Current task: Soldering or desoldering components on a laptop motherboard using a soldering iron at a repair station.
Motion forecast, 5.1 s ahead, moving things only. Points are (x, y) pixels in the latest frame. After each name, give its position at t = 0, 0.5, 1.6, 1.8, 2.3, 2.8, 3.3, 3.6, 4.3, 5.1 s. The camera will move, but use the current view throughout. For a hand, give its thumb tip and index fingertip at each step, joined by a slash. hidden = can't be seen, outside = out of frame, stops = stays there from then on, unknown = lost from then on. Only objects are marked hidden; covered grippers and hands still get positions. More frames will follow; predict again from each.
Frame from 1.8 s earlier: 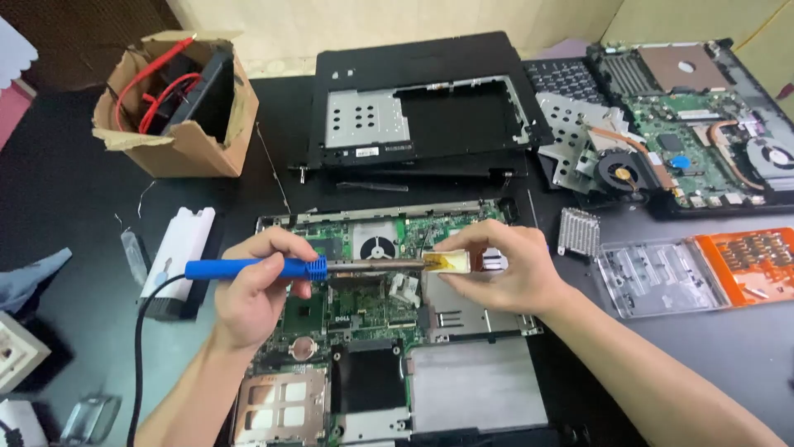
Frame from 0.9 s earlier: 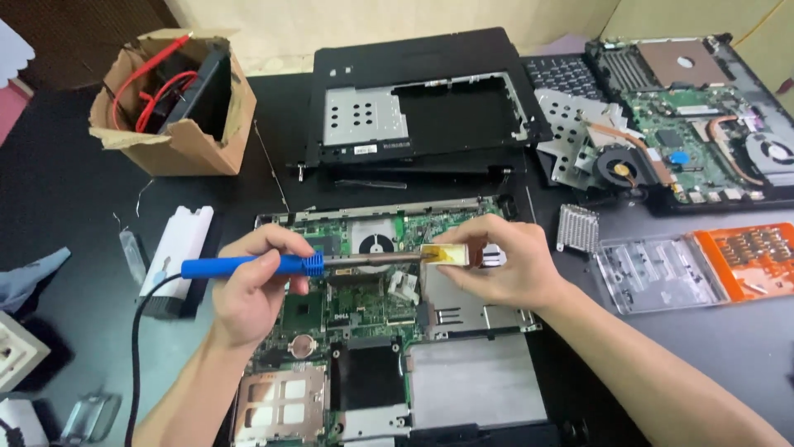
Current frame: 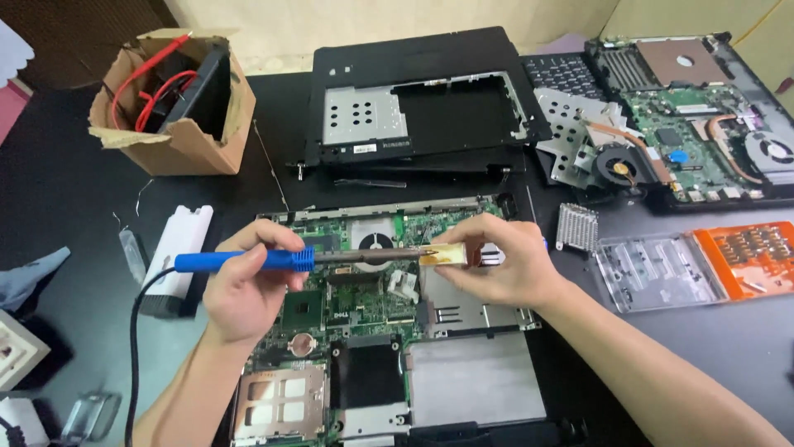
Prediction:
blue-handled soldering iron: (303, 260) (303, 262) (295, 260) (305, 262) (308, 265) (311, 266) (312, 265) (305, 265) (298, 260) (288, 231)
small white box of rosin flux: (443, 255) (446, 250) (452, 242) (449, 245) (444, 254) (444, 256) (444, 255) (447, 253) (451, 251) (435, 276)
left hand: (260, 249)/(299, 248) (261, 251)/(299, 248) (252, 248)/(289, 246) (262, 254)/(303, 251) (268, 258)/(308, 253) (273, 258)/(312, 253) (275, 257)/(311, 253) (268, 257)/(307, 253) (257, 250)/(298, 246) (244, 231)/(282, 217)
right hand: (440, 263)/(446, 242) (438, 261)/(445, 234) (444, 254)/(454, 225) (446, 260)/(448, 231) (441, 269)/(443, 240) (441, 268)/(441, 242) (438, 272)/(453, 248) (440, 270)/(466, 255) (444, 264)/(474, 263) (438, 290)/(444, 282)

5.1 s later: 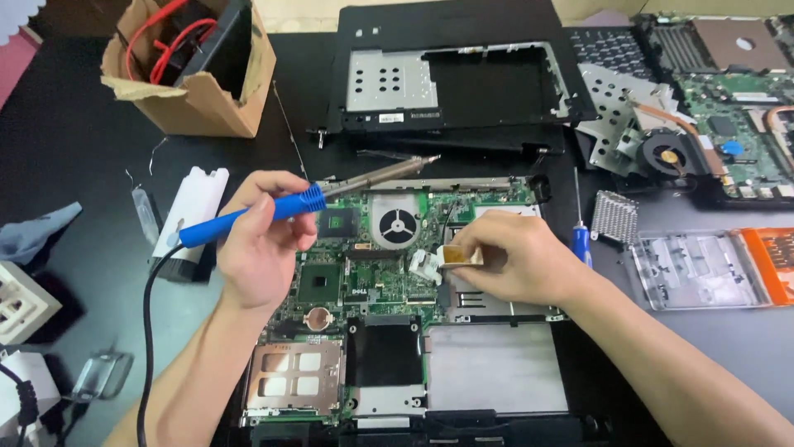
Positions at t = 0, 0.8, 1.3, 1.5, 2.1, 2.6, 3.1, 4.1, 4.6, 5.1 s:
blue-handled soldering iron: (311, 200) (318, 192) (292, 205) (292, 205) (298, 210) (302, 211) (299, 217) (297, 250) (300, 248) (323, 235)
small white box of rosin flux: (459, 256) (465, 246) (456, 276) (456, 274) (459, 263) (454, 279) (450, 279) (452, 305) (447, 288) (448, 281)
left hand: (266, 197)/(305, 185) (271, 207)/(305, 172) (214, 189)/(274, 187) (216, 188)/(275, 189) (225, 190)/(282, 196) (231, 190)/(286, 197) (233, 188)/(286, 199) (249, 194)/(295, 235) (248, 195)/(294, 234) (260, 199)/(313, 220)
right hand: (461, 271)/(469, 262) (462, 257)/(473, 228) (455, 297)/(462, 250) (454, 295)/(449, 261) (459, 278)/(476, 268) (466, 292)/(468, 259) (465, 290)/(474, 248) (468, 302)/(460, 267) (461, 299)/(459, 267) (464, 294)/(458, 266)

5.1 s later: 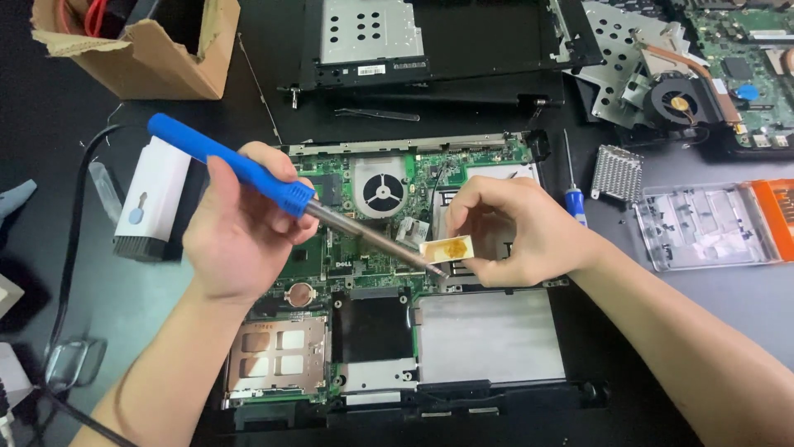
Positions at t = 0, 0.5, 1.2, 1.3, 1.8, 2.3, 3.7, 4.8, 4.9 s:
blue-handled soldering iron: (300, 201) (318, 201) (301, 189) (294, 187) (306, 193) stops
small white box of rosin flux: (447, 250) (447, 248) (454, 227) stops
left hand: (218, 160)/(288, 183) (245, 170)/(311, 184) (223, 162)/(293, 172) (213, 161)/(285, 168) (230, 170)/(297, 175) (230, 176)/(300, 178) (237, 174)/(303, 179) stops
right hand: (464, 263)/(457, 232) (463, 263)/(460, 221) (469, 239)/(483, 196) (466, 240)/(485, 198) (464, 241)/(479, 201) stops

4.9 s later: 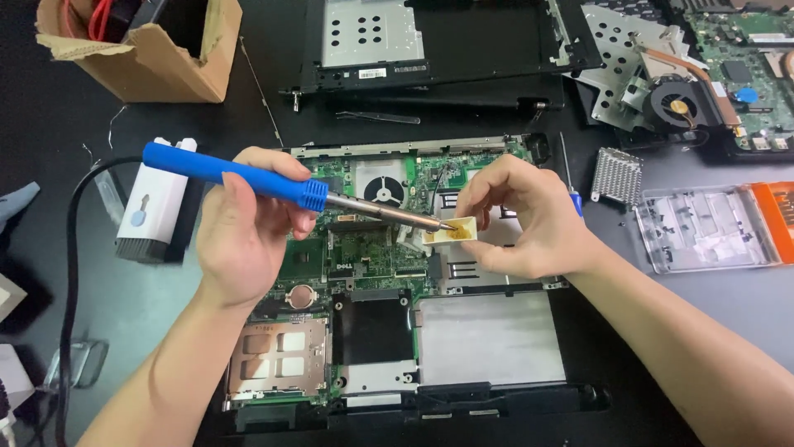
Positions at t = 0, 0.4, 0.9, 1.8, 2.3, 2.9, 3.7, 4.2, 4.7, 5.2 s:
small white box of rosin flux: (449, 231) (450, 230) (450, 231) (450, 231) (450, 229) (450, 229) (459, 222) (464, 217) (459, 227) (459, 227)
right hand: (463, 241)/(476, 206) (464, 240)/(473, 206) (463, 240)/(472, 210) (463, 238)/(472, 208) (461, 239)/(473, 209) (463, 240)/(474, 207) (468, 229)/(482, 194) (472, 223)/(486, 190) (467, 232)/(479, 202) (468, 232)/(479, 201)

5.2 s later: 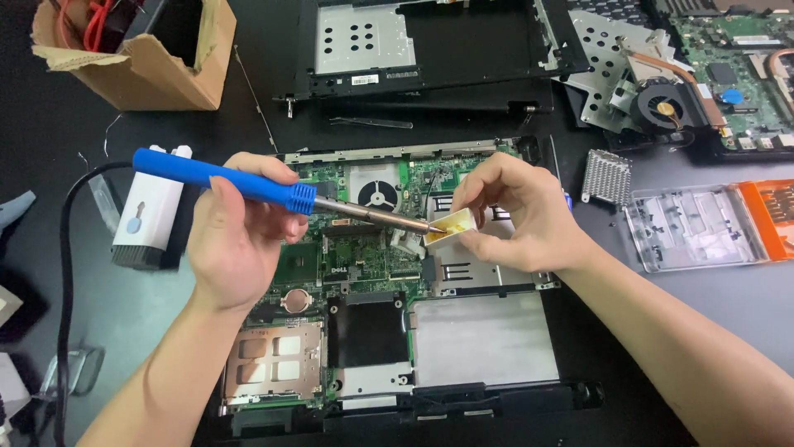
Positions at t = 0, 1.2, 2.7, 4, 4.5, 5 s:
blue-handled soldering iron: (296, 197) (305, 201) (312, 203) stops
left hand: (223, 178)/(289, 180) (234, 179)/(299, 186) (244, 180)/(305, 186) (247, 185)/(319, 190) stops
right hand: (459, 233)/(470, 203) (460, 234)/(467, 206) (457, 237)/(469, 228) (460, 243)/(467, 244) stops

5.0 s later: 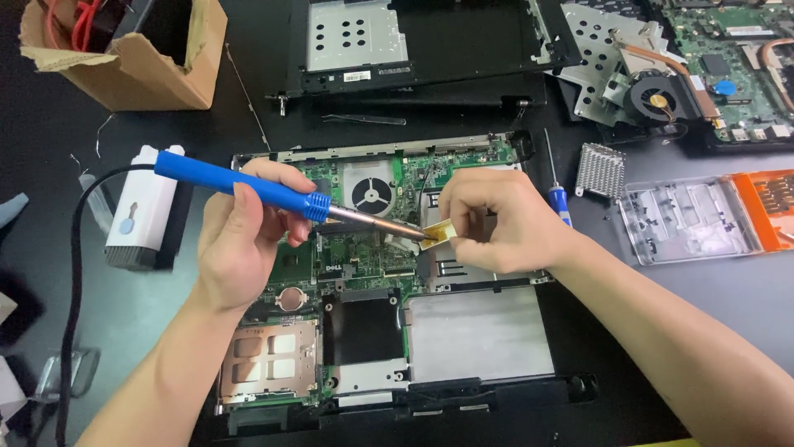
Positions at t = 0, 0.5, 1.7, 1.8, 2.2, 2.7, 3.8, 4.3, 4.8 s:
left hand: (233, 181)/(308, 186) (233, 181)/(308, 186) (235, 183)/(311, 189) (237, 184)/(313, 190) (253, 190)/(322, 195) (240, 185)/(315, 192) stops

